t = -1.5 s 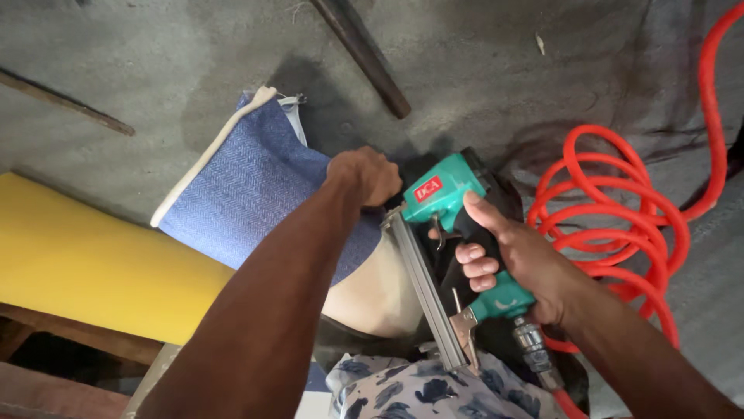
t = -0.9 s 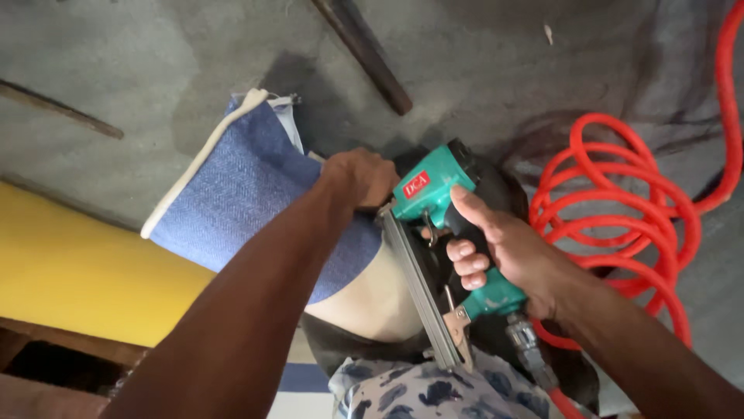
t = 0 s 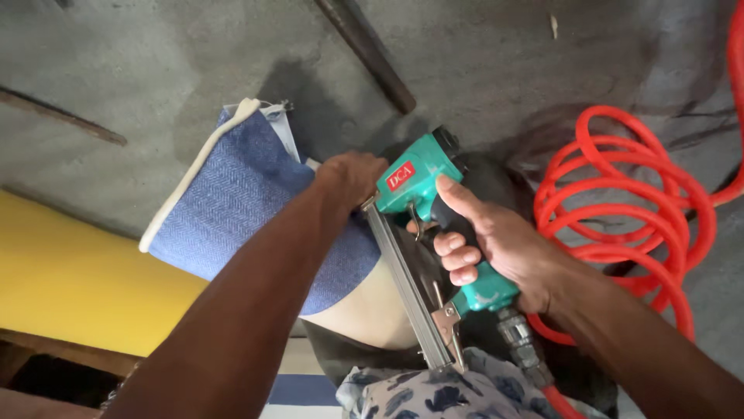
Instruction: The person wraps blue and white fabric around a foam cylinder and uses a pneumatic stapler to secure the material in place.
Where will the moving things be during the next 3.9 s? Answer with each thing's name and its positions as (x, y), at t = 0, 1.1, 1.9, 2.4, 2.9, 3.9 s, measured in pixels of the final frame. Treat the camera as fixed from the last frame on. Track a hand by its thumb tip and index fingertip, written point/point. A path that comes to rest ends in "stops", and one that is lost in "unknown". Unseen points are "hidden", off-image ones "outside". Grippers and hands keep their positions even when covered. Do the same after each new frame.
blue and white fabric-covered cylinder: (279, 227) (306, 253) (314, 268) (313, 274) (314, 286) (315, 304)
teal pneumatic stapler: (436, 233) (443, 223) (415, 233) (396, 230) (383, 231) (426, 123)
left hand: (374, 183)/(376, 175) (351, 172)/(331, 175) (348, 187)/(343, 186) (339, 168)/(331, 166) (247, 50)/(253, 89) (264, 260)/(222, 231)
right hand: (447, 174)/(424, 226) (455, 158)/(419, 209) (428, 178)/(395, 231) (396, 165)/(380, 232) (391, 183)/(386, 232) (343, 335)/(359, 264)

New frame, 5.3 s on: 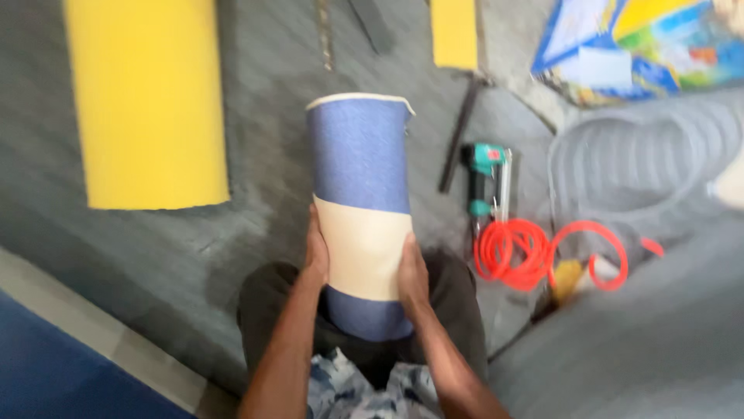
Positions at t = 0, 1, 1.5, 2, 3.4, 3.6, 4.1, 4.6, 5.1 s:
blue and white fabric-covered cylinder: (363, 221) (374, 178) (312, 152) (336, 175) (378, 212) (374, 226) (378, 212) (376, 210) (358, 207)
left hand: (304, 201)/(326, 197) (358, 216)/(336, 181) (345, 241)/(303, 231) (335, 87)/(275, 39) (373, 163)/(365, 152) (341, 169)/(332, 157) (391, 199)/(365, 157) (427, 190)/(436, 163) (413, 185)/(423, 153)
right hand: (410, 235)/(407, 231) (409, 223)/(369, 221) (359, 220)/(372, 196) (374, 208)/(384, 200) (432, 178)/(410, 196) (440, 180)/(422, 192) (451, 182)/(432, 192) (447, 192)/(432, 202) (444, 190)/(416, 196)

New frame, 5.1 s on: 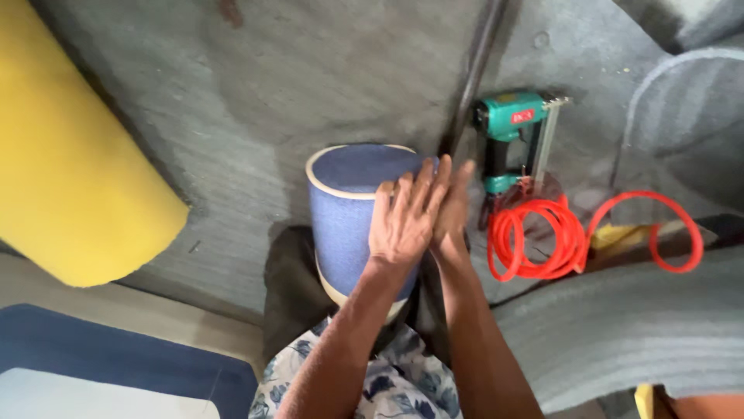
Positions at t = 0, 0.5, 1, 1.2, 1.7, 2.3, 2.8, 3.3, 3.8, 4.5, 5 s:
blue and white fabric-covered cylinder: (363, 227) (373, 240) (358, 218) (363, 230) (371, 205) (380, 208) (384, 194) (374, 196) (371, 200) (383, 211) (382, 166)
teal pneumatic stapler: (515, 140) (515, 140) (515, 140) (515, 140) (515, 140) (515, 140) (517, 184) (458, 206) (439, 199) (536, 131) (536, 131)
left hand: (428, 209)/(439, 167) (422, 234)/(392, 184) (444, 174)/(440, 135) (439, 160)/(446, 121) (399, 239)/(426, 214) (397, 202)/(390, 177) (398, 191)/(392, 167) (396, 182)/(396, 150) (392, 180)/(400, 145) (404, 178)/(420, 145) (428, 147)/(447, 109)
right hand: (472, 180)/(436, 181) (463, 175)/(450, 182) (427, 160)/(436, 147) (428, 150)/(424, 155) (419, 136)/(403, 156) (464, 146)/(521, 131) (517, 167)/(488, 183) (473, 193)/(442, 203) (464, 186)/(430, 196) (491, 180)/(511, 165) (490, 109)/(481, 102)

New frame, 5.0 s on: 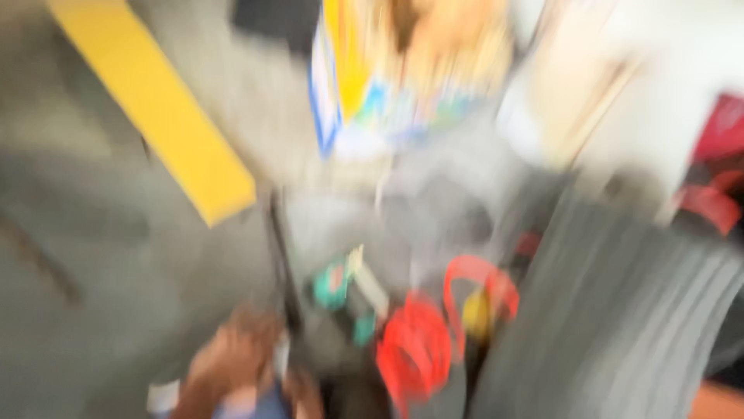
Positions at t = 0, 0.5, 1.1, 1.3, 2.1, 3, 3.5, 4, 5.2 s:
blue and white fabric-covered cylinder: (244, 398) (258, 400) (275, 402) (288, 411) (286, 399) outside (280, 405) (275, 411) (269, 410)
left hand: (272, 358)/(277, 319) (270, 305)/(249, 288) (272, 340)/(259, 332) (273, 345)/(261, 337) (267, 344)/(257, 337) (259, 413)/(212, 395) (346, 405)/(334, 369) (343, 386)/(341, 353) outside
right hand: (320, 296)/(316, 293) (331, 301)/(326, 294) (308, 364)/(308, 355) (308, 366)/(309, 362) (333, 390)/(320, 400) (330, 364)/(336, 402) (326, 386)/(329, 368) (333, 378)/(325, 366) (321, 363)/(321, 390)

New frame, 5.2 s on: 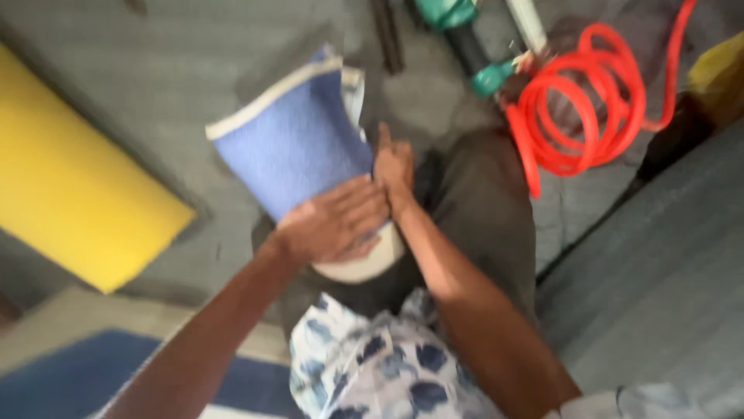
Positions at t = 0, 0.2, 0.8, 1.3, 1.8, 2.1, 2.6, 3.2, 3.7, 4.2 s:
blue and white fabric-covered cylinder: (312, 169) (303, 165) (313, 139) (311, 134) (309, 137) (312, 143) (325, 147) (319, 145) (293, 141) (309, 140)
teal pneumatic stapler: (479, 37) (479, 37) (461, 14) (447, 185) (438, 195) (439, 192) (435, 183) (453, 160) (442, 166) (440, 163)
left hand: (378, 241)/(383, 206) (373, 245)/(379, 203) (370, 211)/(370, 178) (366, 198)/(366, 174) (366, 194)/(368, 162) (368, 189)/(368, 155) (369, 185)/(380, 136) (365, 136)/(365, 129) (353, 141)/(325, 131) (362, 108)/(330, 100)
right hand: (382, 127)/(380, 157) (390, 130)/(378, 166) (455, 57)/outside (459, 147)/(444, 180) (450, 154)/(435, 189) (453, 149)/(433, 185) (452, 147)/(430, 180) (471, 126)/(443, 153) (463, 136)/(431, 158) (459, 138)/(428, 159)

